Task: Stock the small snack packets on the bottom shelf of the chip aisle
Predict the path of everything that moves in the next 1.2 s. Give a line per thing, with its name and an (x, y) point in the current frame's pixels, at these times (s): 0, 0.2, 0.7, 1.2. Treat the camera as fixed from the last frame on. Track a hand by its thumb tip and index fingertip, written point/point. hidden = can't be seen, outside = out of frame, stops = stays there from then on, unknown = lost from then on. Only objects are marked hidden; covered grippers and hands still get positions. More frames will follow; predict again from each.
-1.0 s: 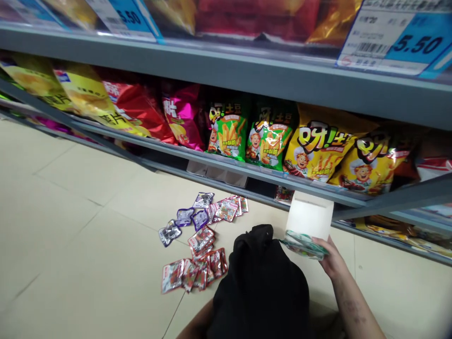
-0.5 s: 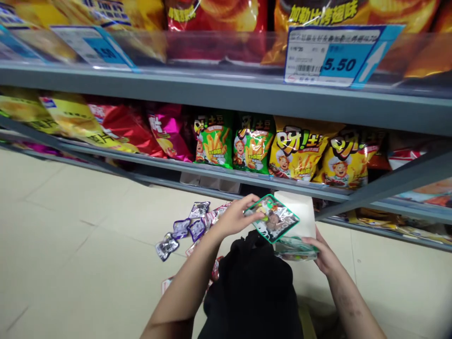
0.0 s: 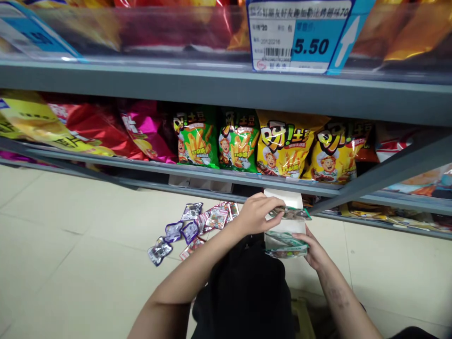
green-edged snack packet: (291, 214) (287, 209) (287, 236) (284, 230)
left hand: (283, 211)/(284, 205) (280, 210)/(283, 205) (287, 228)/(292, 231) (277, 224)/(283, 218)
right hand: (294, 233)/(292, 219) (297, 230)/(291, 227) (303, 221)/(290, 222) (294, 227)/(286, 227)

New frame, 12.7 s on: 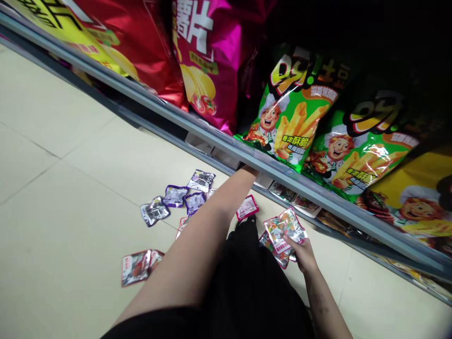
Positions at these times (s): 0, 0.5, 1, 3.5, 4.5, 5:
bunch of pink snack packets: (283, 235) (280, 230) (279, 224) (269, 224) (280, 218) (278, 211)
right hand: (285, 236)/(286, 230) (282, 230)/(282, 224) (283, 224)/(285, 215) (272, 229)/(277, 218) (284, 218)/(286, 212) (283, 217)/(286, 206)

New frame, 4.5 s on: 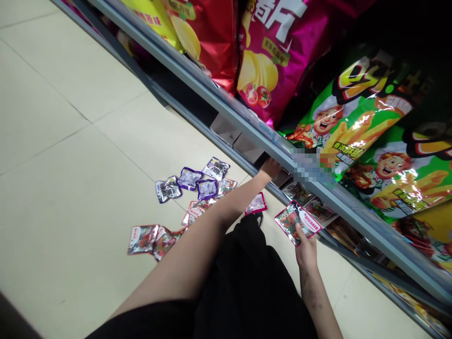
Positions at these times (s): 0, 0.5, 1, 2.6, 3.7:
bunch of pink snack packets: (297, 223) (297, 216) (281, 177) (283, 178) (276, 175)
right hand: (298, 223)/(298, 217) (298, 222)/(300, 212) (297, 224)/(299, 214) (290, 226)/(290, 218) (286, 237)/(284, 228)

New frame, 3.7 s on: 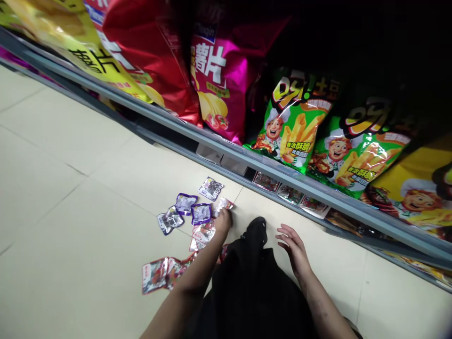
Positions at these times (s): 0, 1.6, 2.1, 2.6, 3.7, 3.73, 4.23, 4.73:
pink and silver snack packet: (224, 206) (227, 185) (248, 173) hidden hidden hidden hidden hidden
left hand: (226, 216)/(225, 210) (230, 191)/(225, 185) (249, 178)/(250, 174) (257, 180)/(255, 172) (236, 204)/(226, 195) (240, 201)/(232, 190) (260, 190)/(262, 191) (272, 169)/(278, 168)

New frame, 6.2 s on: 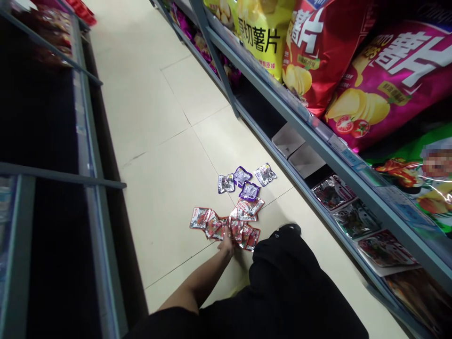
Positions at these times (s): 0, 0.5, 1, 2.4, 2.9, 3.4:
bunch of red snack packets: (239, 234) (232, 236) (246, 236) (393, 289) outside outside

